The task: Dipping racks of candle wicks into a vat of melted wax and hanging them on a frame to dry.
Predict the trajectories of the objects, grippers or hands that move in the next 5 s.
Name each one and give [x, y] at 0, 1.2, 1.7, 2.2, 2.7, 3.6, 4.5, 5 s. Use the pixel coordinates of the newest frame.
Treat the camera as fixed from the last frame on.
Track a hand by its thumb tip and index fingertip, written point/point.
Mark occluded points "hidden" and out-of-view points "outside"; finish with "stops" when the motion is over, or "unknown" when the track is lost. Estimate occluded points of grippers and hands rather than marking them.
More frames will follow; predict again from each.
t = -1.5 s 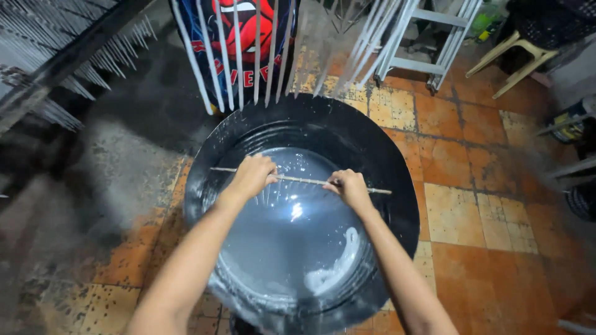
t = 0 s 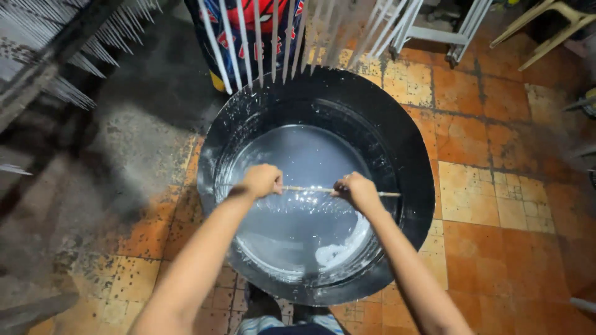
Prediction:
wooden rod with hanging wax-coated wicks: [307, 190] [328, 186] [328, 205] [325, 204] [324, 201] [300, 178] [309, 168] [321, 165]
left hand: [281, 192]/[278, 189] [279, 181]/[268, 169] [290, 205]/[289, 191] [302, 272]/[298, 271] [288, 261]/[287, 259] [292, 251]/[286, 251] [291, 251]/[282, 250] [288, 254]/[280, 261]
right hand: [334, 194]/[336, 191] [396, 197]/[402, 197] [390, 210]/[397, 208] [377, 221]/[382, 216] [371, 216]/[374, 212] [319, 184]/[324, 182] [332, 175]/[338, 174] [367, 186]/[376, 183]

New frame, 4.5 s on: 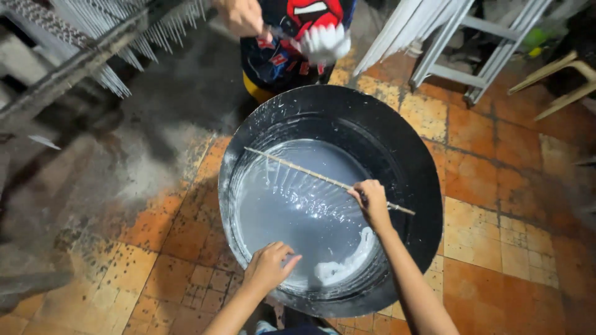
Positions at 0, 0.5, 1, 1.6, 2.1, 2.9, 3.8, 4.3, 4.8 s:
wooden rod with hanging wax-coated wicks: [326, 181] [346, 179] [342, 208] [343, 232] [360, 259] [370, 274] [357, 271] [351, 233] [355, 224]
left hand: [299, 258]/[291, 256] [295, 261]/[286, 267] [291, 268]/[289, 271] [253, 300]/[247, 301] [291, 208]/[304, 217] [344, 240]/[342, 263] [288, 207]/[288, 218] [212, 213]/[209, 208] [342, 226]/[336, 214]
right hand: [347, 192]/[353, 191] [387, 204]/[395, 203] [390, 235]/[396, 234] [398, 257]/[408, 249] [427, 278]/[434, 263] [430, 285]/[437, 268] [427, 282]/[432, 268] [419, 250]/[422, 243] [398, 239]/[402, 232]

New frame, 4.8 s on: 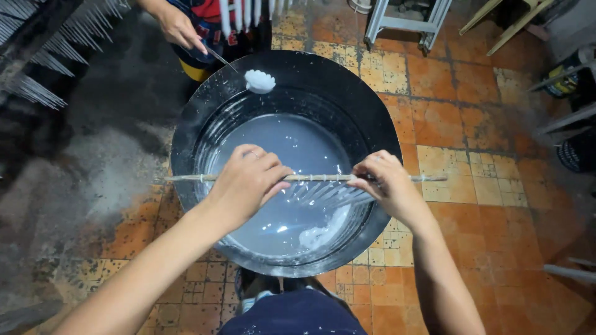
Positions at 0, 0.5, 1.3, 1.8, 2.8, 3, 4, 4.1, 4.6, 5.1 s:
wooden rod with hanging wax-coated wicks: [305, 179] [287, 132] [281, 197] [287, 186] [291, 143] [293, 145] [293, 154] stops
left hand: [291, 182]/[285, 173] [275, 134]/[274, 132] [268, 201]/[265, 200] [271, 189]/[266, 186] [271, 144]/[262, 138] [269, 145]/[263, 142] [270, 155]/[262, 151] [270, 154]/[262, 150] [271, 159]/[263, 156] [275, 160]/[267, 155]
right hand: [350, 184]/[353, 177] [319, 140]/[320, 131] [302, 202]/[303, 198] [314, 188]/[317, 183] [373, 147]/[372, 136] [371, 149]/[369, 138] [331, 231]/[323, 221] [330, 234]/[323, 227] [344, 220]/[337, 208] [355, 164]/[349, 154]

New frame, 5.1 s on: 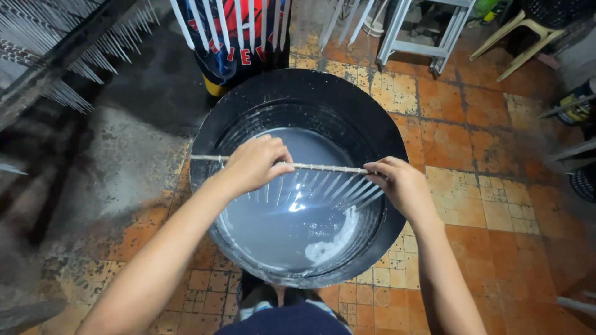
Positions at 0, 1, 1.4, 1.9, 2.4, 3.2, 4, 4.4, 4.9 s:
wooden rod with hanging wax-coated wicks: [307, 169] [297, 177] [290, 205] [291, 205] [296, 196] [321, 174] [321, 185] [321, 187] [318, 190]
left hand: [292, 171]/[284, 166] [277, 179]/[277, 180] [274, 207]/[272, 206] [273, 205]/[271, 204] [282, 198]/[277, 193] [302, 173]/[299, 164] [301, 187]/[298, 176] [302, 191]/[298, 178] [264, 196]/[262, 182]
right hand: [368, 179]/[363, 168] [320, 179]/[321, 178] [315, 210]/[316, 207] [319, 211]/[319, 208] [340, 205]/[342, 197] [394, 190]/[395, 183] [397, 199]/[395, 190] [398, 201]/[396, 191] [388, 202]/[387, 191]

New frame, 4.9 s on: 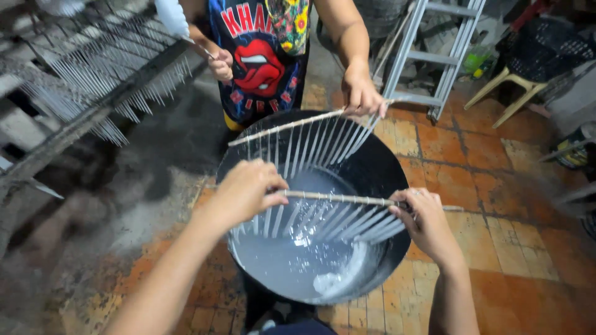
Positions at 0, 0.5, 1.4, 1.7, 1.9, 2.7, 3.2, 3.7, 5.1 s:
wooden rod with hanging wax-coated wicks: [331, 200] [332, 199] [330, 206] [331, 203] [332, 207] [331, 213] [325, 212] [325, 213] [320, 230]
left hand: [285, 203]/[284, 191] [294, 204]/[293, 190] [297, 203]/[296, 197] [303, 202]/[300, 197] [306, 207]/[301, 200] [303, 214]/[299, 208] [301, 214]/[295, 210] [300, 215]/[296, 210] [289, 231]/[284, 228]
right hand: [391, 213]/[390, 203] [388, 211]/[389, 206] [386, 215]/[385, 210] [385, 213]/[386, 210] [385, 218]/[384, 213] [380, 219]/[379, 217] [380, 219]/[378, 212] [379, 219]/[376, 211] [358, 240]/[358, 230]

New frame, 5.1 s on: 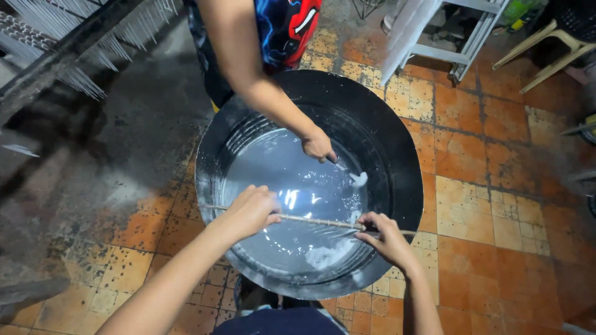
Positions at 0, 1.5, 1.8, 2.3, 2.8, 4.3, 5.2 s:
wooden rod with hanging wax-coated wicks: [315, 221] [292, 205] [296, 195] [312, 198] [319, 200] [320, 212] [317, 201]
left hand: [279, 222]/[274, 216] [269, 205]/[267, 203] [272, 193]/[269, 191] [275, 200]/[269, 194] [281, 200]/[273, 194] [285, 214]/[276, 208] [283, 205]/[275, 196]
right hand: [356, 236]/[358, 224] [321, 215]/[324, 211] [333, 201]/[333, 198] [367, 211]/[368, 203] [390, 213]/[387, 203] [382, 223]/[381, 212] [414, 221]/[414, 204]

